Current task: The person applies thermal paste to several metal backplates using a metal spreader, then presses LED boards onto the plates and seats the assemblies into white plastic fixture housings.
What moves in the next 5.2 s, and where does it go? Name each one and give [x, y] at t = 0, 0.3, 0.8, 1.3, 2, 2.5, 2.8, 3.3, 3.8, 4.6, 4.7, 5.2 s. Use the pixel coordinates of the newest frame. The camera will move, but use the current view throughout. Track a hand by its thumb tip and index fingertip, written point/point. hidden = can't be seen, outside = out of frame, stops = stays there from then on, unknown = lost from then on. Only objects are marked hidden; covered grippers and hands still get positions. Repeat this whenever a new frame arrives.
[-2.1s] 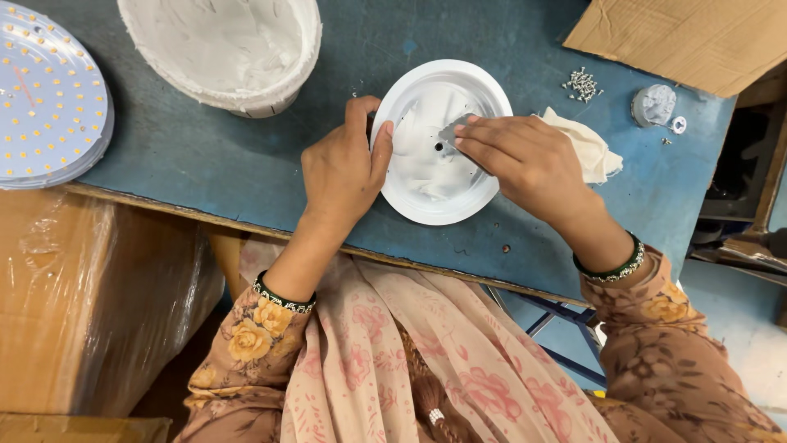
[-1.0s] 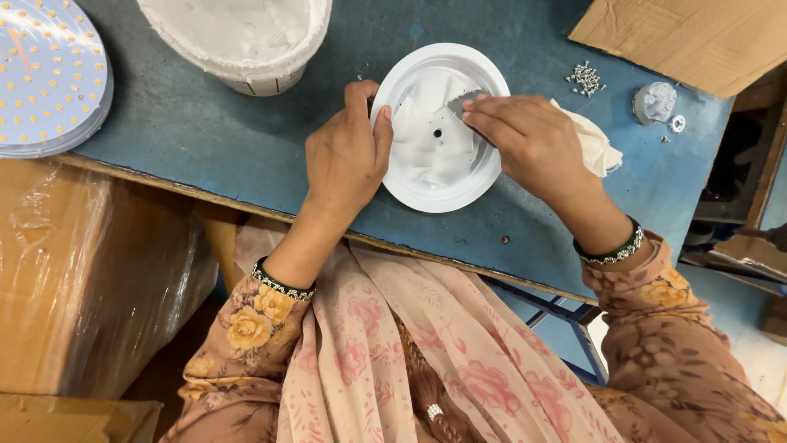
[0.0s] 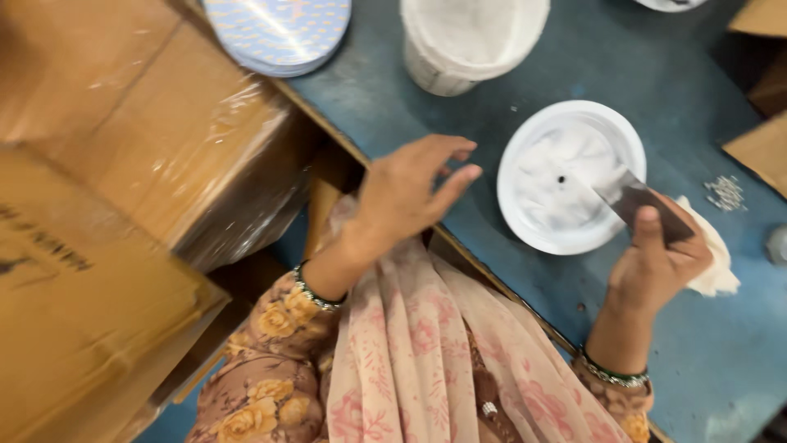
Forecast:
metal spreader blade: [642, 207] [642, 205] [638, 208] [627, 213] [612, 244] [464, 244] [461, 245] [508, 244] [554, 243] [554, 237] [545, 241] [545, 241]
round LED board with metal back: [277, 12] [277, 12] [286, 2] outside [438, 193] [455, 203] [443, 191] [415, 169] [467, 215] [471, 214] stops
left hand: [470, 174]/[460, 148] [336, 48]/outside [328, 44]/outside outside [369, 216]/[438, 95] [398, 231]/[447, 104] [387, 212]/[428, 100] [325, 206]/[401, 50] [418, 254]/[487, 102] [423, 273]/[486, 101] [422, 273]/[484, 104] [424, 279]/[486, 106]
right hand: [643, 206]/[648, 196] [650, 210]/[651, 198] [649, 212]/[649, 199] [645, 215]/[639, 201] [619, 247]/[626, 235] [485, 270]/[473, 254] [482, 278]/[468, 262] [575, 285]/[574, 272] [564, 242]/[562, 224] [572, 244]/[558, 235] [563, 245]/[554, 238] [560, 246]/[554, 240]

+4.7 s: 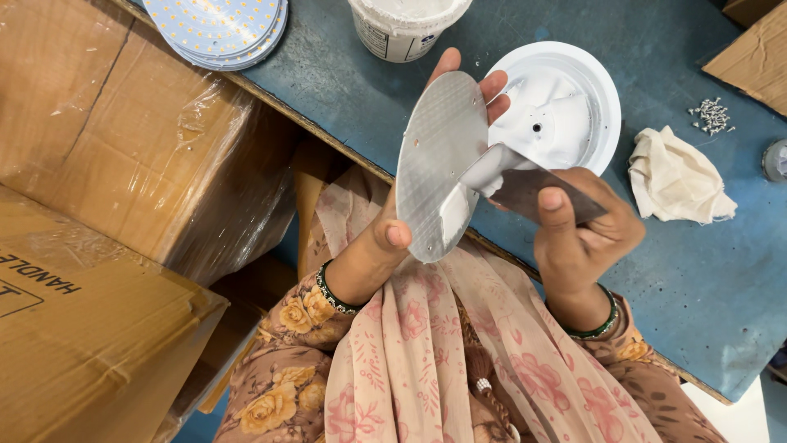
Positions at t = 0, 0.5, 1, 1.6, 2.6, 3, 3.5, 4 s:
metal spreader blade: [535, 188] [536, 188] [534, 186] [533, 189] [491, 179] stops
left hand: [403, 236]/[448, 57] [405, 241]/[450, 58] [404, 238]/[449, 55] [403, 237]/[451, 59] [416, 245]/[432, 62] [413, 246]/[440, 60] [410, 249]/[453, 75] [410, 245]/[455, 77]
right hand: [552, 188]/[545, 184] [550, 189]/[546, 187] [547, 187]/[542, 185] [546, 190]/[548, 179] [501, 205]/[503, 202] [510, 193]/[502, 193] [527, 186]/[515, 186] [518, 190]/[515, 191]

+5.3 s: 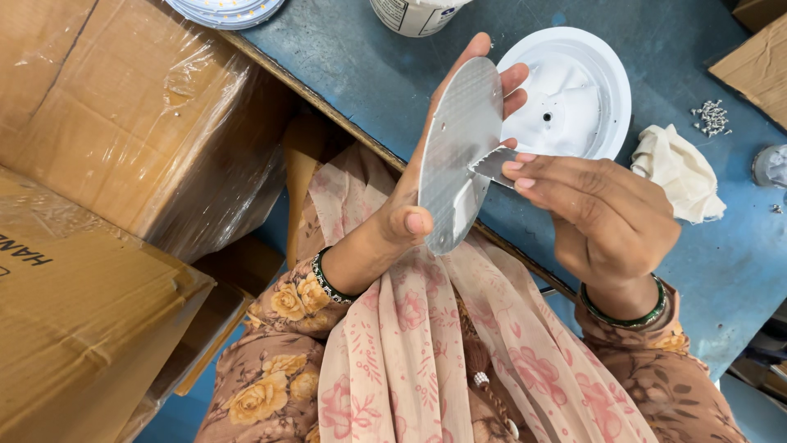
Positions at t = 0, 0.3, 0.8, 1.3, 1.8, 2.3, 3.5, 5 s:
metal spreader blade: [497, 166] [499, 165] [500, 164] [566, 174] [548, 181] [545, 182] [543, 174] [478, 169]
round LED board with metal back: [460, 155] [461, 155] [463, 152] [462, 152] [466, 157] [464, 158] [444, 144] [439, 135]
left hand: [420, 228]/[470, 57] [419, 227]/[473, 53] [416, 225]/[475, 47] [431, 234]/[469, 42] [452, 252]/[465, 47] [450, 253]/[458, 48] [395, 206]/[455, 43] [398, 208]/[441, 32]
right hand: [538, 174]/[530, 176] [552, 164]/[537, 168] [548, 168]/[539, 168] [582, 161]/[585, 156] [566, 160]/[573, 153] [562, 159]/[570, 159] [552, 167]/[562, 152] [507, 170]/[502, 168]

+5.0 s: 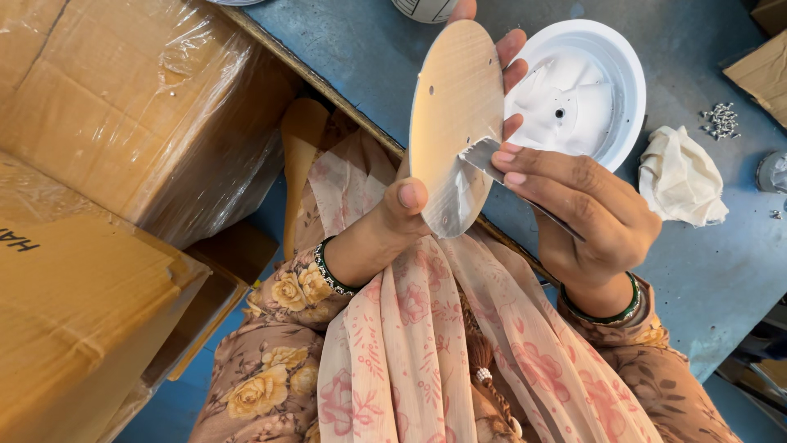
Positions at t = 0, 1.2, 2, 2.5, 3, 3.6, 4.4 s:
metal spreader blade: [494, 165] [494, 173] [512, 171] [529, 177] [530, 165] [505, 178] [488, 223]
round LED board with metal back: [456, 128] [453, 116] [459, 120] [469, 125] [467, 127] [461, 126] [438, 118]
left hand: [416, 202]/[460, 20] [419, 182]/[458, 27] [431, 175]/[454, 18] [448, 204]/[455, 25] [448, 206]/[449, 22] [446, 207]/[439, 29] [419, 174]/[417, 33]
right hand: [523, 166]/[520, 165] [514, 181]/[518, 179] [535, 180]/[547, 179] [526, 165]/[541, 157] [540, 164]/[550, 152] [517, 186]/[522, 171] [503, 237]/[510, 230]

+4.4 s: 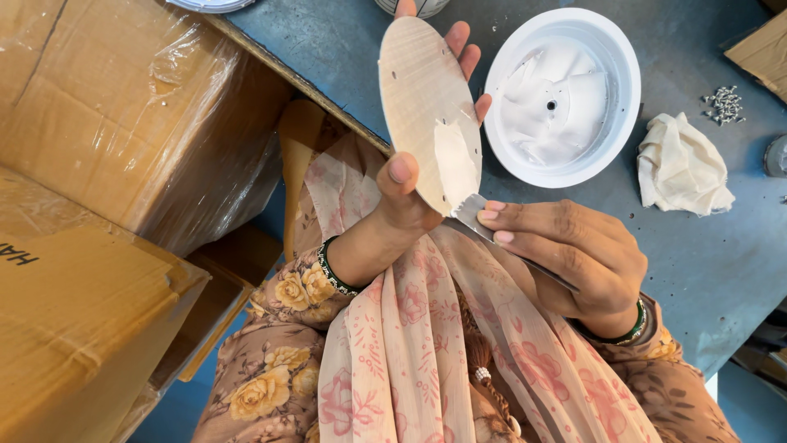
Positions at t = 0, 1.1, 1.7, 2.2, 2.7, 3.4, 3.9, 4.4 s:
metal spreader blade: [482, 220] [477, 164] [475, 212] [517, 82] [504, 101] hidden hidden hidden
round LED board with metal back: [429, 117] [439, 118] [415, 107] [468, 146] [475, 155] [404, 106] [380, 113] [401, 120]
left hand: [410, 173]/[407, 32] [380, 164]/[446, 21] [363, 147]/[407, 11] [433, 213]/[469, 45] [440, 215]/[479, 48] [354, 134]/[401, 19] [324, 121]/[364, 31] [349, 122]/[395, 46]
right hand: [498, 234]/[503, 227] [491, 186]/[493, 170] [512, 222]/[507, 217] [551, 101]/[554, 91] [509, 120]/[523, 107] [589, 116]/[590, 111] unknown

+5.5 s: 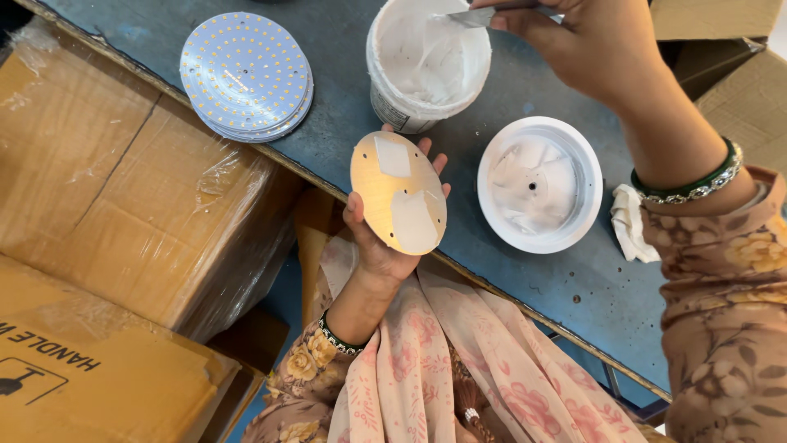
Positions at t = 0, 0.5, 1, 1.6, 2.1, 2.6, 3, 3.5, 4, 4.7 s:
metal spreader blade: [484, 16] [475, 43] [464, 76] [441, 143] [468, 167] [494, 170] [492, 171] [480, 179] [471, 198] [461, 219]
round LED board with metal back: [398, 193] [387, 190] [398, 181] [411, 191] [418, 202] [428, 216] [434, 223] [427, 220] [415, 211] [417, 211]
left hand: [349, 198]/[387, 131] [326, 198]/[375, 123] [322, 178]/[400, 120] [365, 223]/[390, 113] [404, 252]/[393, 118] [440, 303]/[401, 139] [467, 313]/[400, 156] [467, 306]/[390, 154] [445, 296]/[384, 144] [421, 287]/[396, 130]
right hand: [512, 20]/[493, 8] outside/[560, 15] [514, 78]/[510, 73] [471, 148]/[463, 131] [464, 174]/[458, 156] [492, 166]/[485, 151] [488, 166]/[481, 150] [473, 178]/[463, 159] [464, 198]/[458, 177] [463, 214]/[460, 204]

